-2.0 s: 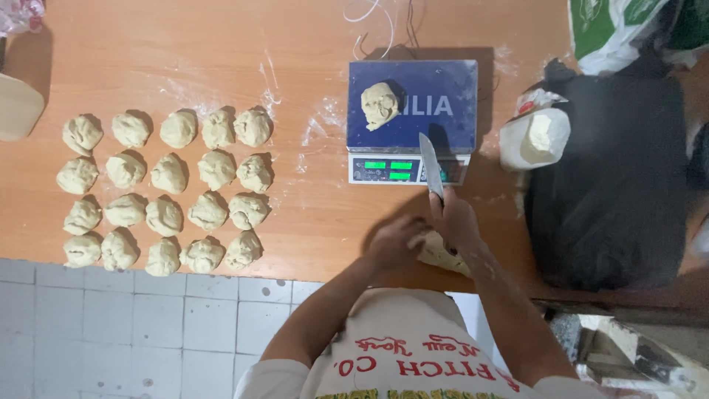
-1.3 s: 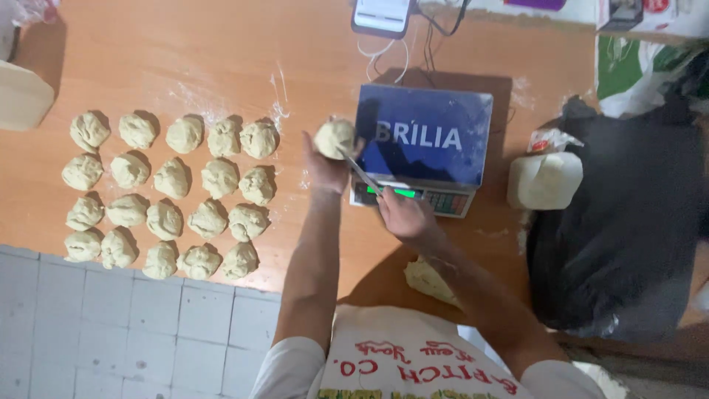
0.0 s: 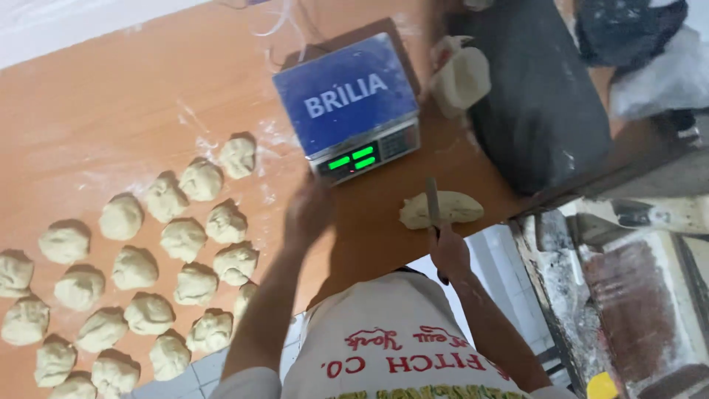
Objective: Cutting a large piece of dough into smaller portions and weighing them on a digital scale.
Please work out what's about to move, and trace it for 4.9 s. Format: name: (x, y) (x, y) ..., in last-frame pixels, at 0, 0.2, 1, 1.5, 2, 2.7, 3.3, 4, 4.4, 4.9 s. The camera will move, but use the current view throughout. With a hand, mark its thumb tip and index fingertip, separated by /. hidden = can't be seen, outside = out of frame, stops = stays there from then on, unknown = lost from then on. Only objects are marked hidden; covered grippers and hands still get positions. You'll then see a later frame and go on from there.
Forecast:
kitchen knife: (435, 224) (451, 218) (426, 252) (411, 236) (468, 246) (481, 232) (451, 233) (486, 233) (456, 227) (408, 246)
long piece of dough: (442, 209) (471, 214) (506, 217) (506, 217) (506, 217) (509, 214) (436, 227) (445, 202) (435, 205) (414, 211)
dough ball: hidden hidden (414, 221) (356, 185) (358, 122) stops
left hand: (326, 190)/(331, 165) (422, 231)/(422, 207) (413, 226)/(404, 205) (357, 170)/(349, 162) (445, 220)/(438, 190) (445, 214)/(430, 207) (398, 213)/(404, 213) (438, 216)/(421, 198) (415, 214)/(411, 191) (379, 233)/(384, 221)
right hand: (434, 229)/(440, 234) (451, 232)/(456, 236) (437, 274)/(439, 258) (417, 260)/(418, 255) (465, 257)/(467, 263) (476, 249)/(480, 242) (455, 249)/(456, 239) (486, 238)/(489, 246) (458, 233)/(463, 244) (417, 261)/(420, 260)

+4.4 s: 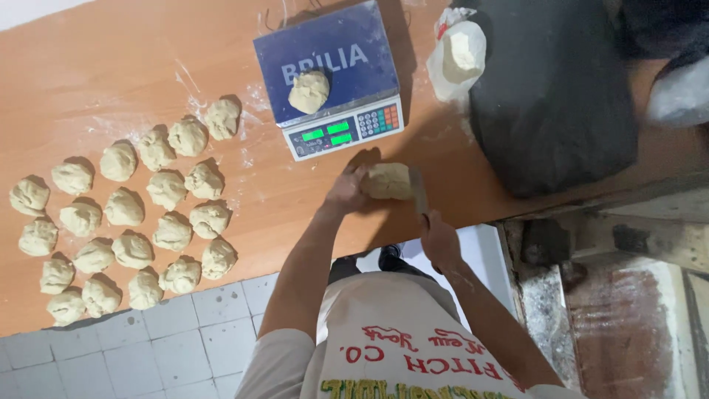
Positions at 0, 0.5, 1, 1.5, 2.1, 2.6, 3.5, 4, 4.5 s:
kitchen knife: (422, 208) (372, 223) (384, 208) (397, 210) (399, 215) (382, 188) (387, 219) (392, 218) (398, 214)
left hand: (376, 190)/(375, 166) (346, 207)/(352, 195) (321, 128)/(309, 114) (352, 160)/(348, 157) (364, 205)/(361, 194) (348, 190)/(347, 183) (328, 104)/(310, 77) (359, 197)/(354, 181) (359, 194)/(356, 190)
right hand: (422, 214)/(428, 227) (379, 239)/(383, 239) (383, 216)/(387, 216) (393, 219)/(401, 218) (396, 226)/(405, 221) (380, 199)/(387, 205) (382, 233)/(394, 242) (388, 227)/(395, 235) (394, 225)/(406, 235)

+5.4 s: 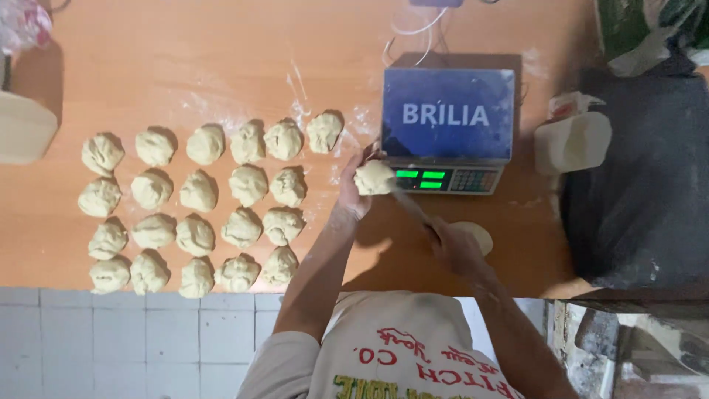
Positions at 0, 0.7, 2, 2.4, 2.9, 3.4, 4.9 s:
kitchen knife: (420, 217) (459, 240) (446, 251) (478, 267) (492, 279) (468, 259) (463, 268)
dough ball: (374, 177) (329, 186) stops
dough ball: hidden hidden (401, 169) (423, 132) stops
left hand: (355, 152)/(371, 144) (395, 220)/(400, 201) (409, 163)/(395, 149) (446, 204)/(452, 185) (450, 234)/(459, 219) (433, 231)/(435, 226) (427, 264)/(427, 254)
right hand: (425, 233)/(435, 233) (457, 250)/(461, 264) (441, 271)/(450, 274) (472, 280)/(477, 290) (487, 286)/(491, 294) (461, 268)/(468, 277) (459, 279)/(463, 279)

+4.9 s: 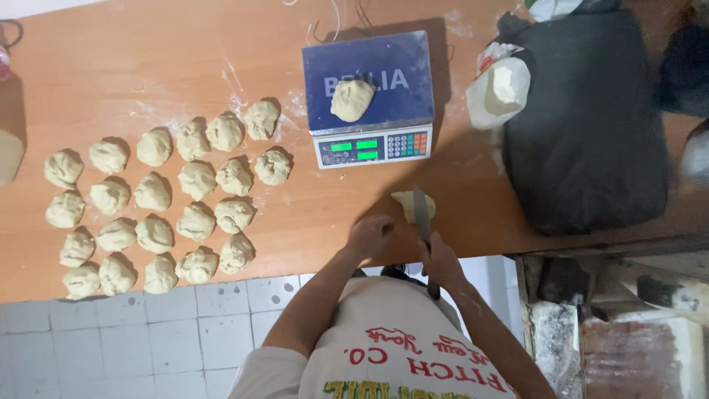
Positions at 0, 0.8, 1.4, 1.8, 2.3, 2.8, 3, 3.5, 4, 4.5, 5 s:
kitchen knife: (425, 233) (398, 154) (440, 224) (431, 230) (441, 255) (445, 183) (449, 212) (454, 223) (428, 220) (427, 225) (415, 224)
long piece of dough: (414, 206) (414, 206) (414, 206) (414, 206) (411, 225) (375, 149) (379, 89) (390, 63) stops
dough ball: (352, 100) (363, 103) (297, 196) (285, 221) stops
left hand: (391, 234)/(392, 225) (356, 127)/(345, 112) (309, 190)/(299, 179) (367, 204)/(363, 193) (388, 197)/(397, 201) (355, 139)/(366, 138) (365, 118)/(367, 112) (374, 221)/(371, 214) (361, 202)/(359, 196) (356, 185)/(357, 180) (368, 219)/(366, 212)
right hand: (420, 243)/(428, 244) (392, 170)/(395, 171) (431, 227)/(438, 237) (431, 235)/(435, 242) (436, 257)/(445, 261) (438, 196)/(443, 204) (444, 215)/(446, 227) (447, 223)/(452, 238) (418, 222)/(433, 221) (421, 228)/(434, 229) (410, 228)/(424, 228)

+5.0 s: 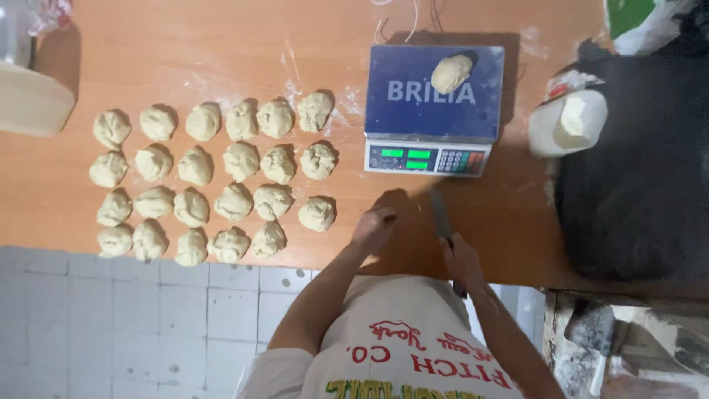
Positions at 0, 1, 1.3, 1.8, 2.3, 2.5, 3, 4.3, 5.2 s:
kitchen knife: (445, 234) (435, 206) (433, 208) (440, 214) stops
long piece of dough: (451, 73) (451, 73) (451, 73) (451, 73) (474, 65) (444, 135) (395, 193) stops
left hand: (397, 222)/(396, 214) (287, 237)/(270, 227) (283, 245)/(265, 228) (284, 232)/(264, 216) (322, 178)/(303, 161) (321, 181)/(302, 163) (288, 223)/(282, 214) (326, 229)/(322, 218) (346, 212)/(345, 198)
right hand: (440, 237)/(452, 238) (443, 228)/(455, 218) (441, 236)/(450, 218) (439, 137)/(458, 113) (460, 67)/(479, 58) (427, 137)/(443, 112) (329, 191)/(335, 175) (405, 188)/(407, 178) (392, 199)/(397, 174)

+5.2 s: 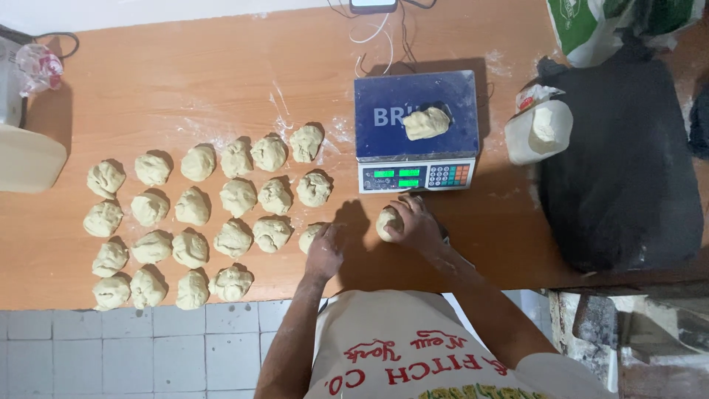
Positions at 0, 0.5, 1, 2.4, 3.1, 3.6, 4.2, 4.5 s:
dough ball: (425, 123) (407, 123) (291, 274) hidden hidden (285, 266) (285, 266) hidden
dough ball: (230, 283) (230, 283) (244, 276) (397, 103) (397, 103) (386, 97) (272, 264) hidden
dough ball: (192, 289) (192, 289) (192, 289) (192, 289) (192, 289) (192, 289) (214, 274) (237, 265)
left hand: (346, 241)/(344, 228) (286, 259)/(283, 253) (261, 282)/(249, 259) (313, 259)/(309, 241) (322, 260)/(321, 244) (251, 273)/(246, 262) (234, 286)/(217, 269) (247, 291)/(232, 250)
right hand: (388, 225)/(391, 202) (393, 132)/(401, 116) (291, 285)/(286, 264) (361, 229)/(362, 221) (407, 189)/(409, 182) (377, 116)/(377, 98) (255, 289)/(257, 269) (264, 246)/(266, 241)

